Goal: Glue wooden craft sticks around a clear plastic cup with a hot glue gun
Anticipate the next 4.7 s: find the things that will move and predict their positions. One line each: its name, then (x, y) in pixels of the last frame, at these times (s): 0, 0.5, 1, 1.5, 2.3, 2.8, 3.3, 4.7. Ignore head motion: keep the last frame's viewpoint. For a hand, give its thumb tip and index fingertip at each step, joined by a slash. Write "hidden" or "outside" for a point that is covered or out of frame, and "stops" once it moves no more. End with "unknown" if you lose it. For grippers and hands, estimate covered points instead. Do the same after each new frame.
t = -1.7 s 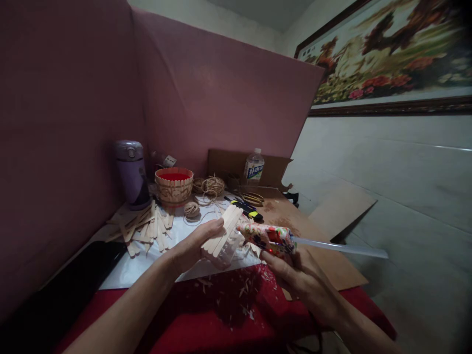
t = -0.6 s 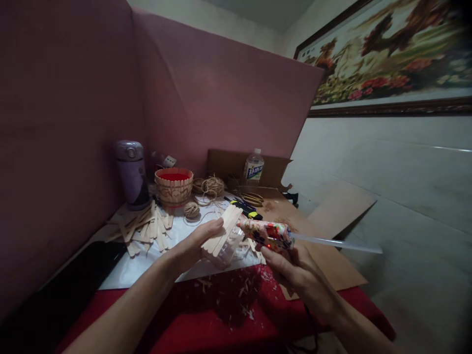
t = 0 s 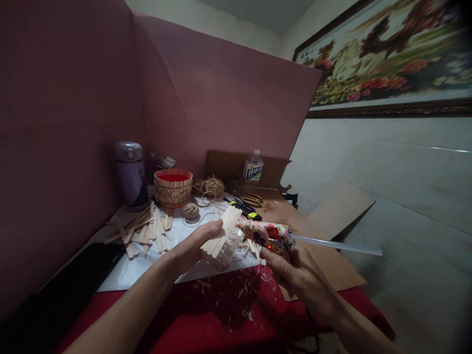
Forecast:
floral hot glue gun: (271, 236) (271, 237) (270, 234) (277, 233) (277, 233) (279, 234) (279, 231) (287, 233)
right hand: (261, 248)/(278, 265) (262, 249)/(278, 267) (263, 247)/(281, 268) (266, 246)/(285, 268) (267, 243)/(282, 265) (269, 243)/(283, 265) stops

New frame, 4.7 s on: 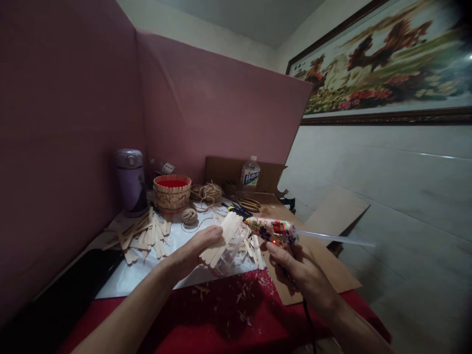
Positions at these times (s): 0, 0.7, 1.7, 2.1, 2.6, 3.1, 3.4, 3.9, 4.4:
clear plastic cup with craft sticks: (224, 247) (224, 246) (223, 245) (213, 229) (208, 219) (209, 220) (209, 220) (211, 224) (215, 227)
floral hot glue gun: (275, 232) (277, 235) (293, 198) (279, 240) (288, 249) (293, 253) stops
single wooden craft stick: hidden hidden hidden hidden hidden hidden hidden (249, 229) (239, 227)
left hand: (223, 230)/(227, 239) (222, 230)/(228, 239) (218, 227)/(225, 237) (209, 215)/(218, 225) (203, 211)/(208, 211) (206, 212)/(209, 209) (206, 213)/(210, 210) (209, 215)/(216, 215) (212, 218)/(221, 215)
right hand: (268, 243)/(277, 267) (269, 244)/(278, 268) (285, 207)/(278, 215) (288, 247)/(282, 238) (295, 250)/(286, 239) (242, 234)/(242, 235) (246, 235)/(243, 236) (253, 223)/(252, 221) (244, 209)/(246, 201)

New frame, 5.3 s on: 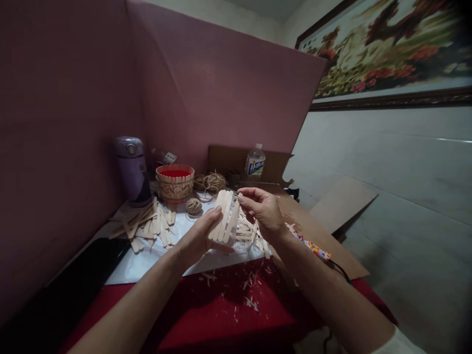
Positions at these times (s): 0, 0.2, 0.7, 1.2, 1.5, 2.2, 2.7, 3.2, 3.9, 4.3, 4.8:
left hand: (222, 209)/(234, 212) (224, 210)/(234, 215) (225, 211)/(233, 215) (227, 212)/(234, 214) (225, 211)/(233, 212) (222, 209)/(228, 206) (226, 212)/(232, 206) (229, 213)/(234, 211) (235, 224)/(230, 208) (235, 227)/(231, 210) (235, 228)/(230, 210)
right hand: (239, 196)/(239, 194) (238, 197)/(238, 194) (237, 198)/(237, 195) (237, 198)/(237, 196) (243, 196)/(241, 190) (235, 232)/(229, 215) (242, 221)/(235, 205) (249, 216)/(240, 201) (247, 207)/(246, 193) (239, 209)/(239, 193) (238, 208)/(240, 192)

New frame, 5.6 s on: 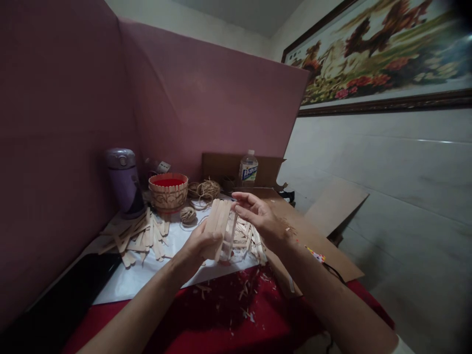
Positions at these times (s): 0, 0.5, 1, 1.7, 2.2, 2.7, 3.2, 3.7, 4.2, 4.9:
clear plastic cup with craft sticks: (220, 231) (220, 230) (217, 228) (217, 229) (217, 230) (218, 229) (215, 223) (214, 223) (213, 223) (204, 228)
single wooden craft stick: (223, 232) (222, 231) (219, 229) (220, 229) (222, 231) (221, 230) (216, 221) (220, 221) (220, 222) (213, 230)
left hand: (224, 232)/(227, 219) (222, 231)/(228, 218) (218, 228)/(228, 230) (220, 230)/(228, 222) (222, 231)/(226, 219) (221, 230)/(227, 222) (215, 223)/(226, 227) (217, 222)/(219, 218) (221, 223)/(217, 215) (217, 234)/(200, 214)
right hand: (234, 209)/(233, 197) (242, 209)/(241, 196) (243, 223)/(227, 212) (243, 232)/(229, 223) (239, 228)/(229, 215) (237, 226)/(240, 221) (235, 228)/(234, 240) (235, 249)/(221, 242) (237, 246)/(225, 242) (245, 254)/(238, 253)

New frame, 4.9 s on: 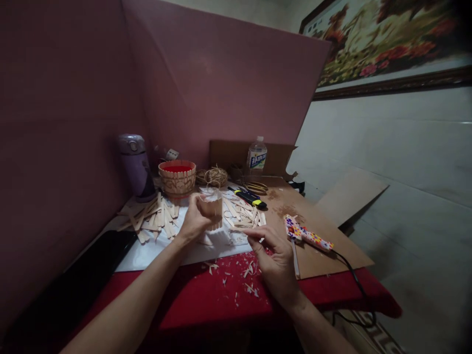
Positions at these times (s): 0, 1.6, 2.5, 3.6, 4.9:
clear plastic cup with craft sticks: (211, 211) (216, 215) (215, 216) (214, 215) (225, 228)
single wooden craft stick: (220, 213) (223, 218) (223, 219) (220, 212) (229, 229)
left hand: (223, 217)/(207, 199) (221, 224)/(213, 193) (225, 224)/(215, 200) (224, 211)/(218, 202) (235, 227)/(233, 214)
right hand: (250, 236)/(244, 235) (252, 229)/(247, 232) (241, 224)/(224, 201) (239, 216)/(230, 214) (236, 212)/(234, 210)

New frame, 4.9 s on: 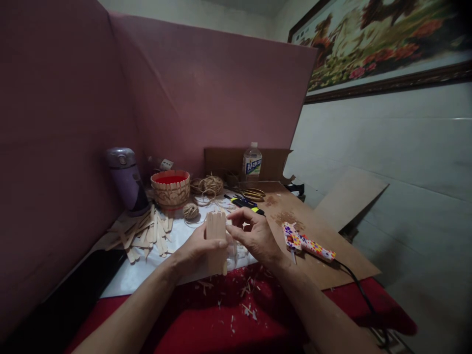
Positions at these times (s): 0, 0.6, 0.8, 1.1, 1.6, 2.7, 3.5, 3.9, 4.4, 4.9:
clear plastic cup with craft sticks: (219, 243) (220, 245) (220, 245) (221, 245) (220, 245) (220, 245) (218, 239) (208, 227) (205, 230) (206, 230)
single wooden craft stick: (223, 244) (224, 245) (225, 245) (225, 246) (224, 246) (224, 246) (221, 240) (214, 223) (214, 231) (215, 232)
left hand: (228, 242)/(228, 227) (229, 243)/(229, 227) (229, 245)/(230, 228) (229, 245)/(229, 229) (228, 244)/(230, 229) (229, 244)/(231, 229) (222, 238)/(227, 221) (217, 222)/(211, 211) (219, 231)/(205, 210) (177, 206)/(181, 207)
right hand: (229, 226)/(227, 223) (230, 226)/(228, 224) (229, 227)/(229, 225) (230, 227)/(229, 226) (230, 221)/(229, 226) (231, 230)/(229, 230) (241, 220)/(239, 221) (236, 229)/(230, 227) (238, 225)/(235, 223) (241, 218)/(243, 234)

